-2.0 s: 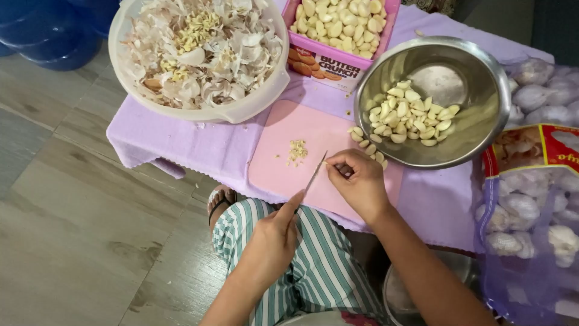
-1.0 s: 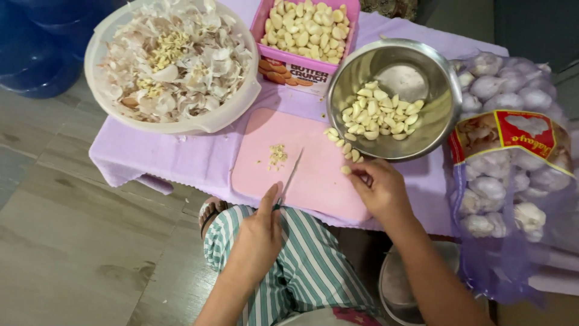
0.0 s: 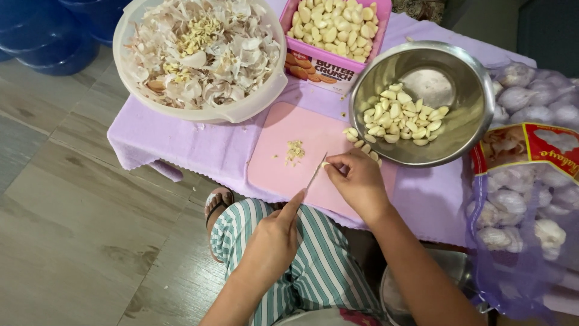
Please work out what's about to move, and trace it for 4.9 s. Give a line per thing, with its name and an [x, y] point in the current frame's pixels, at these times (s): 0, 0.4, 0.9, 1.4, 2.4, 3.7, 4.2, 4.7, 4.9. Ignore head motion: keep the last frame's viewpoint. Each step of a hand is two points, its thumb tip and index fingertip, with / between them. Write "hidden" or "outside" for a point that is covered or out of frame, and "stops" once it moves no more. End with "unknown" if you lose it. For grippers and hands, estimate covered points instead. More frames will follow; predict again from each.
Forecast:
small kitchen knife: [311, 181] [312, 182] [306, 170] [311, 178] [306, 184] [304, 181] [307, 177] [300, 170] [301, 173]
peeled garlic clove: [326, 165] [326, 165] [368, 186] [383, 179] [343, 165] [333, 163] [333, 164] [363, 35] hidden
peeled garlic clove: hidden hidden hidden [365, 165] [324, 160] [318, 164] [318, 163] [340, 149] [340, 149]
left hand: [292, 222]/[301, 190] [291, 227]/[303, 191] [289, 201]/[296, 170] [296, 210]/[300, 178] [292, 215]/[296, 188] [287, 219]/[292, 191] [290, 209]/[296, 184] [287, 201]/[288, 176] [286, 205]/[289, 177]
right hand: [326, 166]/[326, 161] [326, 167]/[327, 162] [375, 175]/[368, 171] [369, 170]/[371, 162] [330, 162]/[326, 155] [318, 165]/[320, 162] [318, 166]/[321, 162] outside [341, 92]/[339, 97]

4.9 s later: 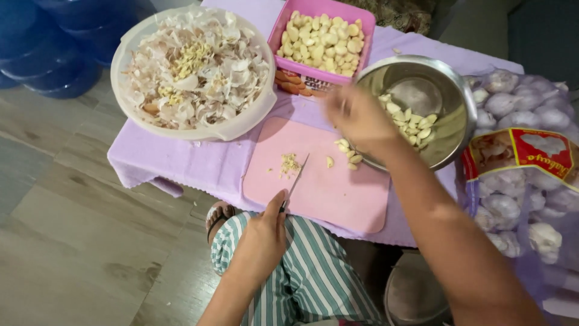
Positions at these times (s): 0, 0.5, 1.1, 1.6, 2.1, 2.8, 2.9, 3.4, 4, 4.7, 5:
peeled garlic clove: [330, 162] [314, 173] [311, 175] [312, 174] [313, 175] hidden hidden hidden hidden hidden hidden
peeled garlic clove: hidden hidden hidden hidden hidden [351, 166] [351, 166] [342, 168] [312, 174] [312, 174] [320, 171]
left hand: [281, 218]/[283, 190] [285, 223]/[287, 196] [283, 239]/[291, 204] [284, 242]/[293, 203] [283, 220]/[292, 200] [281, 218]/[280, 189] [280, 218]/[279, 190] [279, 222]/[279, 193] [288, 221]/[292, 193] [288, 211]/[297, 187] [283, 214]/[291, 193]
right hand: [328, 106]/[326, 112] [313, 177]/[313, 170] [314, 178]/[318, 174] [314, 179]/[319, 175] [314, 180]/[314, 170] [353, 49]/[357, 41] [341, 103]/[339, 104] [346, 171]/[341, 160] [317, 168]/[315, 165] [314, 169]/[314, 164] [315, 180]/[313, 169]

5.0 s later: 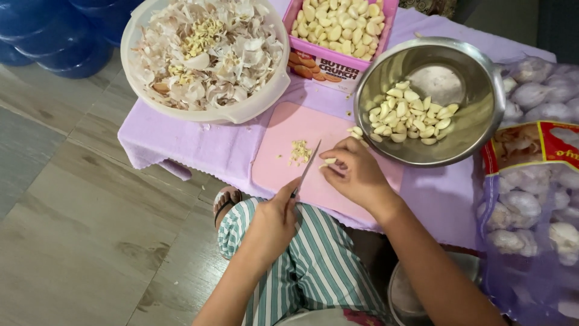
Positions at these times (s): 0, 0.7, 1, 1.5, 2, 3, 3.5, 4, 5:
peeled garlic clove: [329, 161] [325, 166] [324, 166] [336, 148] hidden hidden hidden hidden hidden
peeled garlic clove: hidden hidden hidden hidden hidden [339, 158] [338, 155] [321, 165] [316, 165]
left hand: [290, 203]/[299, 182] [295, 219]/[303, 190] [293, 217]/[302, 189] [288, 201]/[296, 176] [290, 200]/[293, 176] [288, 203]/[293, 179] [287, 203]/[293, 180] [288, 203]/[294, 180] [285, 217]/[294, 188]
right hand: [323, 170]/[322, 158] [323, 172]/[326, 164] [321, 173]/[326, 168] [324, 154]/[325, 148] [349, 126]/[340, 122] [341, 163]/[331, 148] [340, 156]/[335, 146] [320, 168]/[321, 159] [317, 167]/[315, 162]

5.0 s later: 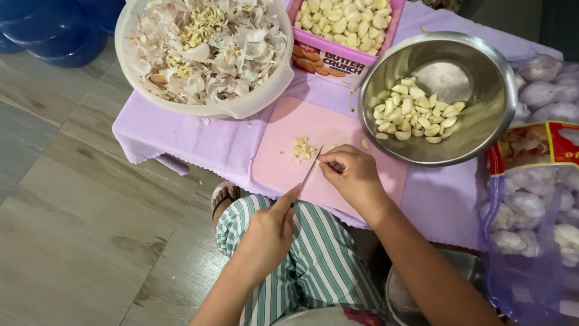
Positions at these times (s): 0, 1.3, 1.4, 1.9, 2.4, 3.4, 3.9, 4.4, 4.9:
peeled garlic clove: [320, 162] [339, 157] [339, 157] [339, 158] [341, 159] [347, 161] [347, 161] hidden hidden
left hand: [288, 215]/[298, 185] [292, 210]/[297, 182] [293, 211]/[299, 183] [297, 202]/[305, 180] [295, 207]/[302, 183] [293, 214]/[302, 184] [295, 206]/[307, 183] [293, 204]/[295, 174] [298, 209]/[298, 177]
right hand: [321, 164]/[319, 159] [323, 158]/[327, 155] [323, 158]/[328, 156] [326, 158]/[326, 153] [338, 161]/[337, 150] [327, 165]/[328, 159] [330, 165]/[328, 156] [375, 158]/[371, 148] [350, 149]/[347, 144]

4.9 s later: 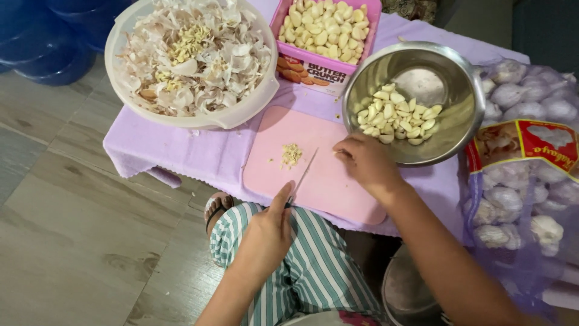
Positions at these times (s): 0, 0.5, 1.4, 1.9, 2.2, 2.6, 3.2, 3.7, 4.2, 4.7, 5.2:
handful of peeled garlic cloves: hidden hidden hidden hidden hidden [387, 104] [356, 142] [353, 154] [353, 154] [353, 154] hidden
peeled garlic clove: hidden hidden hidden hidden hidden hidden hidden [311, 182] [308, 185] [312, 182] [317, 171]
left hand: [290, 214]/[288, 183] [292, 214]/[295, 187] [289, 201]/[291, 177] [288, 201]/[289, 178] [288, 201]/[289, 178] [289, 203]/[291, 180] [288, 203]/[289, 179] [287, 204]/[290, 179] [285, 206]/[292, 182] [286, 206]/[290, 183] [289, 219]/[293, 190]
right hand: [338, 154]/[335, 149] [318, 163]/[318, 160] [310, 159]/[314, 146] [318, 149]/[315, 144] [377, 3]/outside [390, 137]/[370, 100] [365, 156]/[352, 129] [367, 162]/[357, 137] [315, 186]/[301, 182] [314, 186]/[306, 178] [314, 175]/[315, 166]

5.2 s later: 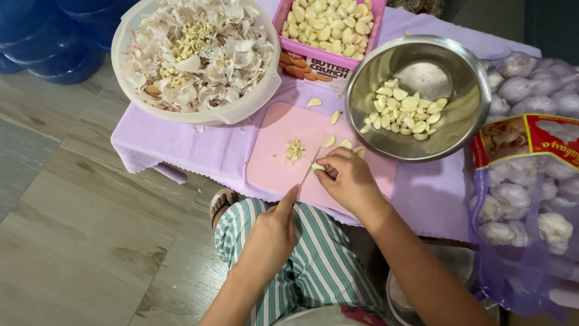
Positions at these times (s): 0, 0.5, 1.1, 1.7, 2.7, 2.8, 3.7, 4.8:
small kitchen knife: [304, 177] [307, 174] [301, 170] [303, 173] [293, 170] [293, 171] [297, 174] [295, 170]
peeled garlic clove: [318, 167] [318, 167] [345, 144] [333, 154] hidden hidden hidden hidden
peeled garlic clove: [330, 141] [330, 141] [330, 143] [317, 153] hidden hidden hidden hidden
peeled garlic clove: [314, 102] [314, 102] [314, 102] [314, 102] [310, 103] [310, 108] [314, 153] hidden
left hand: [291, 214]/[295, 186] [291, 210]/[296, 183] [287, 205]/[291, 178] [289, 209]/[294, 181] [282, 202]/[283, 173] [284, 202]/[283, 174] [286, 210]/[288, 181] [282, 203]/[284, 174]
right hand: [316, 170]/[317, 162] [316, 171]/[317, 164] [336, 143]/[331, 134] [318, 155]/[315, 150] [317, 98]/[300, 91] [321, 109]/[303, 102] [317, 149]/[319, 148] [328, 56]/[332, 34]

